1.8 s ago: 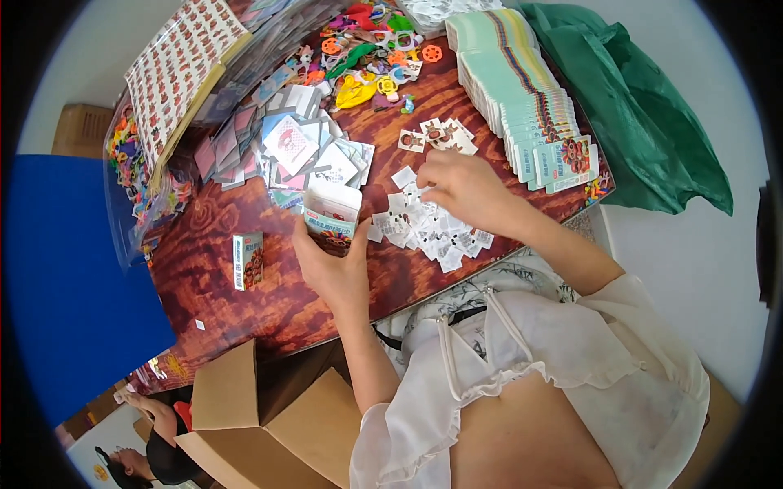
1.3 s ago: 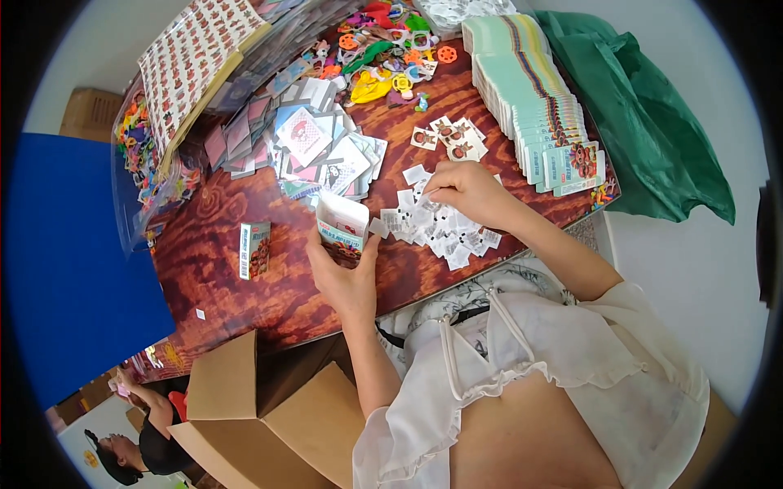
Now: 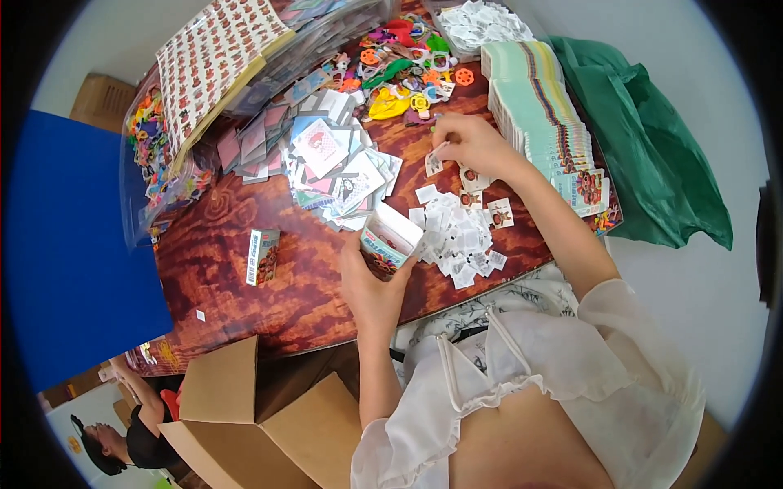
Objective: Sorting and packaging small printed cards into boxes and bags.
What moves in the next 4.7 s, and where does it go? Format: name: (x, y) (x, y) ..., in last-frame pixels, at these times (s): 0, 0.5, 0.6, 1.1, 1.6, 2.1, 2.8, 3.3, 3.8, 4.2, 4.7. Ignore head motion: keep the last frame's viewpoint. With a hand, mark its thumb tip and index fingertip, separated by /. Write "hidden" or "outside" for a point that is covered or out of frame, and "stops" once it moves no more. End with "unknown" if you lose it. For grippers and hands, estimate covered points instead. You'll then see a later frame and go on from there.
small teal printed box: (388, 242) (403, 243) (401, 245) (407, 238) (401, 236) (406, 231) (449, 253) (442, 248) (450, 258) (451, 265) (454, 257)
small white paper slip: (439, 150) (406, 226) hidden hidden hidden hidden hidden hidden hidden hidden hidden
small cartoon character sticker: (434, 163) (409, 230) (411, 228) (422, 222) (406, 231) hidden hidden hidden hidden hidden hidden
left hand: (409, 258)/(362, 232) (429, 253)/(385, 221) (426, 252)/(383, 222) (426, 250)/(382, 220) (428, 243)/(375, 218) (435, 254)/(378, 223) (438, 260)/(417, 222) (434, 256)/(396, 214) (438, 264)/(402, 217) (439, 265)/(403, 222) (441, 258)/(434, 227)
right hand: (439, 153)/(442, 148) (415, 225)/(414, 214) (413, 234)/(411, 220) (433, 217)/(423, 205) (428, 233)/(420, 213) (433, 257)/(423, 225) (459, 224)/(453, 205) (447, 224)/(446, 221) (448, 224)/(451, 224) (461, 236)/(456, 230) (464, 238)/(452, 228)

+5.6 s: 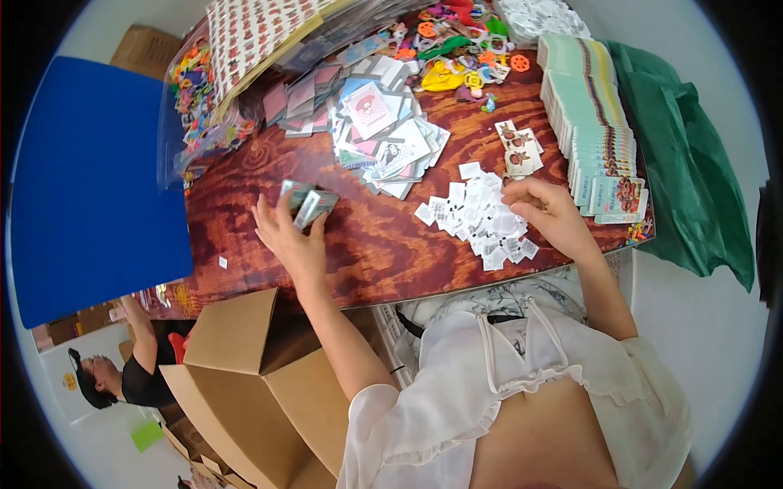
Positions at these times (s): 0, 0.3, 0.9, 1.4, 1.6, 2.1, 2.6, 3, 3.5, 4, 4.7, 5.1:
small teal printed box: (620, 200) (620, 200) (611, 198) (550, 226) (505, 277) (491, 237) (540, 213) (557, 161) (550, 180) (504, 236) (507, 242) (503, 248)
left hand: (314, 215)/(283, 191) (318, 203)/(291, 171) (494, 348)/(522, 299) (541, 307)/(563, 248) (508, 282)/(520, 241) (486, 274)/(490, 234) (544, 227)/(535, 190) (570, 174)/(550, 137) (565, 203)/(552, 162) (490, 254)/(490, 233) (484, 254)/(473, 223) (482, 260)/(475, 219)
right hand: (515, 207)/(506, 194) (549, 206)/(545, 196) (634, 205)/(642, 185) (567, 217)/(571, 214) (521, 255)/(520, 247) (505, 247)/(508, 222) (594, 187)/(642, 146) (579, 169)/(629, 147) (595, 183)/(628, 159) (506, 238)/(516, 228) (522, 220)/(511, 206) (518, 224)/(521, 223)

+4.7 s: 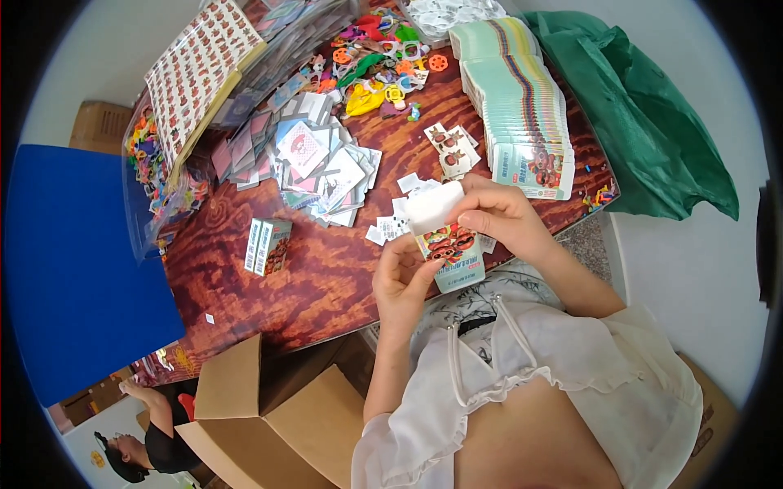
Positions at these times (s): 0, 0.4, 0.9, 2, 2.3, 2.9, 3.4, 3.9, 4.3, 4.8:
small teal printed box: (450, 247) (450, 254) (453, 260) (404, 226) (350, 248) (361, 251) (374, 243) (396, 260) (394, 260) (384, 242)
pink and white cartoon card: (301, 148) (301, 148) (301, 148) (301, 148) (301, 148) (300, 144) (388, 155) (432, 235) (417, 236) (410, 217)
left hand: (438, 262)/(419, 234) (439, 267)/(421, 231) (444, 270)/(413, 221) (426, 253)/(376, 200) (386, 262)/(330, 232) (388, 274)/(341, 251) (390, 262)/(348, 232) (414, 284)/(387, 239) (411, 284)/(383, 240) (397, 262)/(359, 227)
right hand: (463, 220)/(449, 210) (463, 225)/(466, 223) (455, 234)/(451, 226) (424, 187)/(418, 185) (364, 203)/(366, 202) (326, 163)/(291, 130) (409, 144)/(384, 151) (443, 234)/(430, 239) (421, 219)/(408, 217) (424, 201)/(414, 190)

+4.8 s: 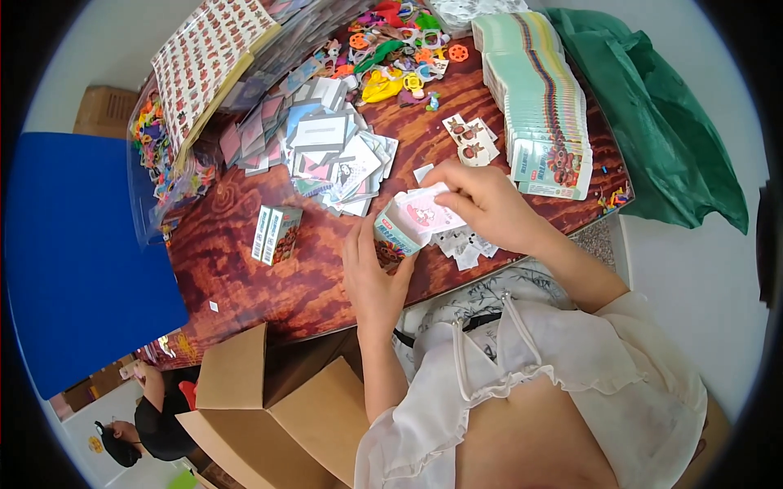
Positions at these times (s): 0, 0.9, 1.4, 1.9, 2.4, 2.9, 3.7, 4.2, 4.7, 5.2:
small teal printed box: (398, 233) (403, 229) (377, 228) (395, 234) (391, 231) (387, 221) (384, 244) (383, 249) (379, 239) (383, 231)
pink and white cartoon card: (428, 210) (410, 218) (380, 225) (397, 230) (391, 227) (388, 214) hidden hidden (381, 232) (387, 225)
left hand: (410, 254)/(372, 217) (417, 252)/(377, 213) (403, 250)/(356, 220) (417, 260)/(371, 224) (412, 256)/(365, 223) (406, 246)/(363, 213) (406, 258)/(368, 224) (406, 259)/(365, 225) (398, 262)/(354, 230) (400, 256)/(360, 224)
right hand: (442, 194)/(432, 181) (413, 202)/(404, 181) (430, 146)/(426, 148) (427, 98)/(434, 88) (429, 101)/(430, 98) (432, 89)/(424, 89) (410, 244)/(397, 239) (388, 246)/(363, 231) (471, 183)/(462, 175) (511, 194)/(507, 172)

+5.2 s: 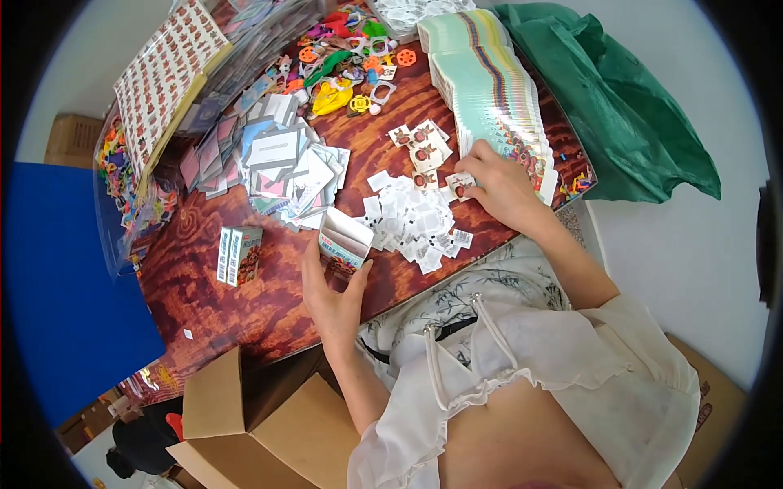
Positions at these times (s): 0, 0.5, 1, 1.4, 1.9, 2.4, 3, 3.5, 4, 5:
small teal printed box: (344, 242) (346, 243) (337, 250) (347, 250) (345, 259) (342, 261) (347, 255) (347, 259) (353, 259) (398, 264)
pink and white cartoon card: (346, 236) (347, 236) (340, 243) (351, 243) (352, 253) (348, 255) (349, 250) (353, 254) hidden hidden
small white paper slip: hidden hidden hidden hidden (429, 230) (448, 176) (462, 198) (468, 188) hidden hidden
small cartoon character sticker: (461, 186) (458, 186) (454, 187) (450, 188) (448, 194) (448, 194) (456, 194) (450, 191) (344, 247) hidden
left hand: (363, 266)/(321, 237) (367, 265)/(322, 236) (361, 271)/(315, 241) (365, 271)/(322, 241) (362, 279)/(323, 245) (360, 282)/(321, 240) (363, 276)/(321, 238) (359, 278)/(319, 243) (379, 265)/(334, 239) (390, 263)/(361, 239)
right hand: (469, 192)/(463, 171) (438, 219)/(439, 207) (453, 183)/(453, 177) (456, 206)/(457, 201) (434, 232)/(432, 225) (453, 178)/(450, 174) (462, 205)/(461, 191) (465, 190)/(467, 184) (374, 251)/(358, 234) (406, 237)/(402, 230)

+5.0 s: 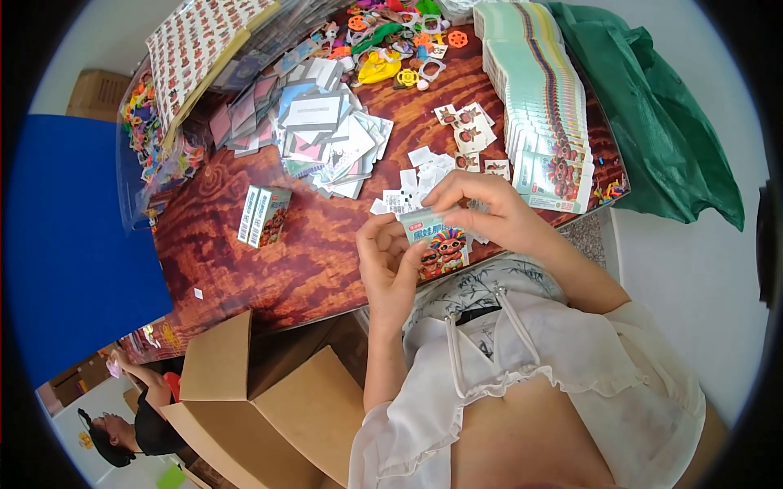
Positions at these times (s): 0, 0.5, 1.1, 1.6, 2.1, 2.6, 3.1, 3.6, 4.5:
small teal printed box: (437, 241) (438, 248) (436, 247) (423, 237) (283, 215) (270, 220) stops
small teal printed box: (557, 186) (557, 186) (557, 186) (557, 186) (557, 186) (565, 173) (567, 171) (501, 215) (437, 227)
left hand: (421, 241)/(395, 213) (426, 246)/(393, 213) (421, 245)/(413, 217) (409, 241)/(380, 211) (290, 223)/(238, 201) (275, 231)/(229, 204) (393, 221)/(355, 184) (476, 240)/(457, 184) (428, 238)/(437, 210)
right hand: (444, 216)/(440, 208) (443, 222)/(441, 215) (444, 232)/(434, 224) (432, 218)/(421, 202) (565, 168)/(562, 154) (562, 194)/(570, 154) (575, 172)/(588, 156) (526, 208)/(521, 196) (458, 215)/(439, 204)

